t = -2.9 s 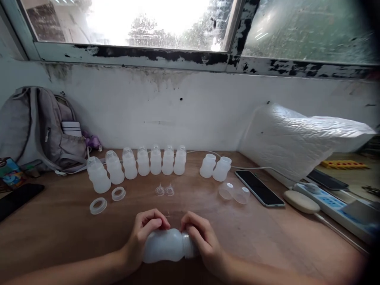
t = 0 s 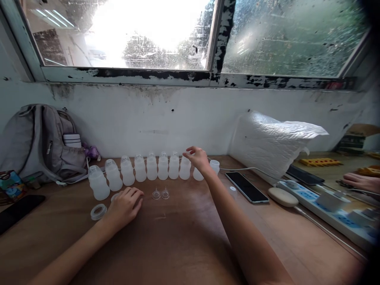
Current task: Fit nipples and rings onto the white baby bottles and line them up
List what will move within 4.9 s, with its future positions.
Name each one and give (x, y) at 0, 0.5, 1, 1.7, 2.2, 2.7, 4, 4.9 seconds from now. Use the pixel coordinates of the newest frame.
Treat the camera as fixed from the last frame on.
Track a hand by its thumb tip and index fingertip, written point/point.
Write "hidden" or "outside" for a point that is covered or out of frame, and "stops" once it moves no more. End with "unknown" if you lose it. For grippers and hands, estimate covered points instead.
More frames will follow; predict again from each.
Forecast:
white screw ring: (115, 197) (119, 200) (123, 203) (157, 217) (153, 199) (164, 207) (170, 206) (173, 208)
clear silicone nipple: (166, 194) (166, 194) (166, 194) (167, 195) (163, 212) (164, 207) (168, 205) (171, 205)
left hand: (142, 199)/(145, 196) (123, 196)/(121, 198) (124, 207)/(126, 205) (155, 225)/(160, 219) (154, 206)/(152, 193) (164, 214)/(167, 200) (167, 212)/(171, 198) (171, 226)/(170, 199)
right hand: (184, 153)/(186, 151) (188, 146)/(188, 146) (189, 170)/(189, 172) (165, 197)/(166, 192) (167, 218)/(165, 211) (175, 204)/(168, 195) (172, 205)/(176, 204) (175, 206)/(178, 203)

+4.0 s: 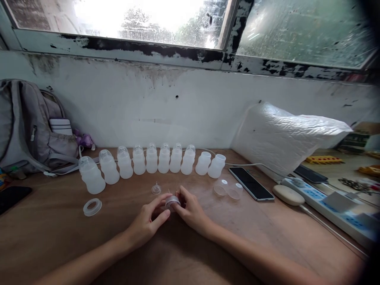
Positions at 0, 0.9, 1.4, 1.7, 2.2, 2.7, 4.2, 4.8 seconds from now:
white baby bottle body: (203, 163) (203, 163) (203, 163) (203, 163) (203, 163) (204, 166) (174, 201) (176, 205)
white screw ring: (172, 203) (176, 205) (173, 205) (177, 202) (166, 195) (166, 199) (158, 197) (159, 197)
clear silicone nipple: (170, 202) (173, 202) (171, 202) (174, 201) (164, 197) (162, 201) (152, 196) (153, 195)
left hand: (170, 212)/(174, 196) (174, 226)/(173, 196) (171, 212)/(173, 201) (170, 210)/(175, 197) (164, 201)/(165, 189) (164, 203)/(165, 197) (162, 200)/(158, 191) (158, 205)/(158, 194)
right hand: (175, 203)/(179, 202) (178, 203)/(181, 200) (177, 205)/(178, 202) (177, 200)/(179, 195) (200, 169)/(203, 155) (209, 163)/(211, 163) (174, 210)/(174, 192) (176, 205)/(175, 195)

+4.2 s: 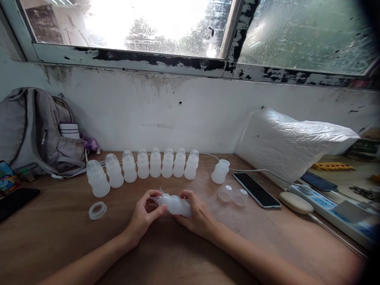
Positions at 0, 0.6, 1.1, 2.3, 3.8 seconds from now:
white baby bottle body: (178, 206) (181, 210) (182, 212) (180, 204) (183, 201)
right hand: (177, 215)/(178, 197) (180, 211)/(179, 200) (179, 207)/(176, 201) (185, 203)/(183, 195) (188, 192)/(185, 197)

